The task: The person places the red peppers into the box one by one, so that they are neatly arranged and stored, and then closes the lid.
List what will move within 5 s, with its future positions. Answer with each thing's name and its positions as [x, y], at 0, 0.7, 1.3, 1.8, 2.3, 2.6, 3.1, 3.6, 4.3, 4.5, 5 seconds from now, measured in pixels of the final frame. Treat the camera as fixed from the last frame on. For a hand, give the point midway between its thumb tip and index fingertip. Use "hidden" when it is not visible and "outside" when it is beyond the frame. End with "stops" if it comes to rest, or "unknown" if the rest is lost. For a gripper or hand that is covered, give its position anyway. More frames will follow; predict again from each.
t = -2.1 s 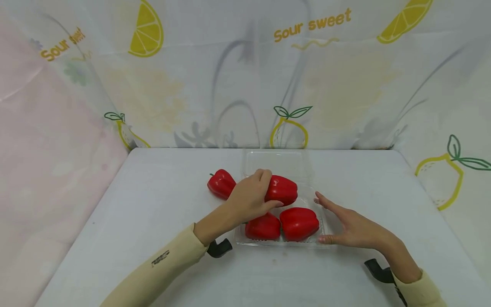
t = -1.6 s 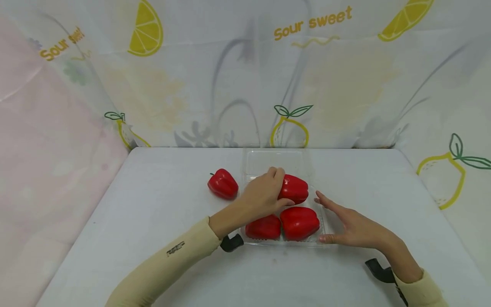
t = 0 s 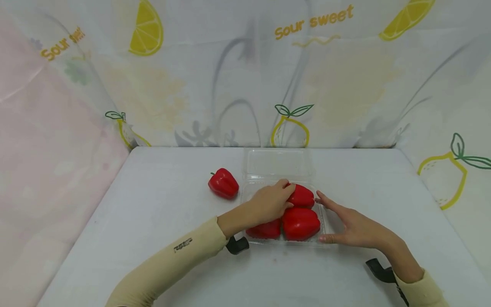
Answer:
left hand: [290, 201] [283, 197] [265, 194] [250, 193] [232, 187] [226, 185] [222, 185] [219, 182] stops

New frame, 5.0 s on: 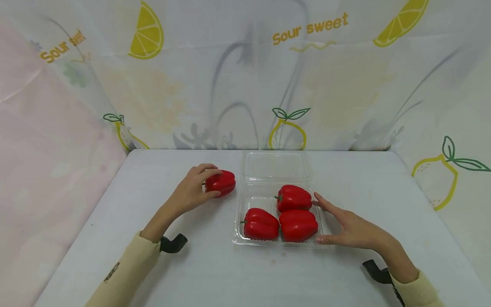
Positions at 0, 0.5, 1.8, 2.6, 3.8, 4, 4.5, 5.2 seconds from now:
red bell pepper: [220, 182] [226, 181] [259, 192] [262, 193] stops
left hand: [216, 184] [221, 183] [253, 193] [254, 196] [254, 201] [258, 200] [256, 200] [237, 177]

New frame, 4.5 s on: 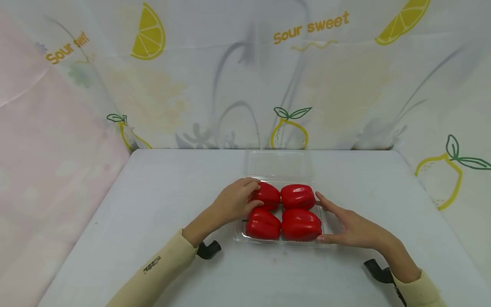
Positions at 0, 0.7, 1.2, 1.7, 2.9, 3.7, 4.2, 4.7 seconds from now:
clear plastic box lid: [279, 164] [279, 164] [279, 164] [278, 163] [277, 157] [279, 207] stops
left hand: [257, 199] [238, 176] [237, 169] [237, 168] [235, 173] [232, 194] [232, 214] [234, 220]
right hand: [312, 217] [318, 191] [316, 172] [311, 168] [314, 175] [316, 197] [316, 208] [317, 222]

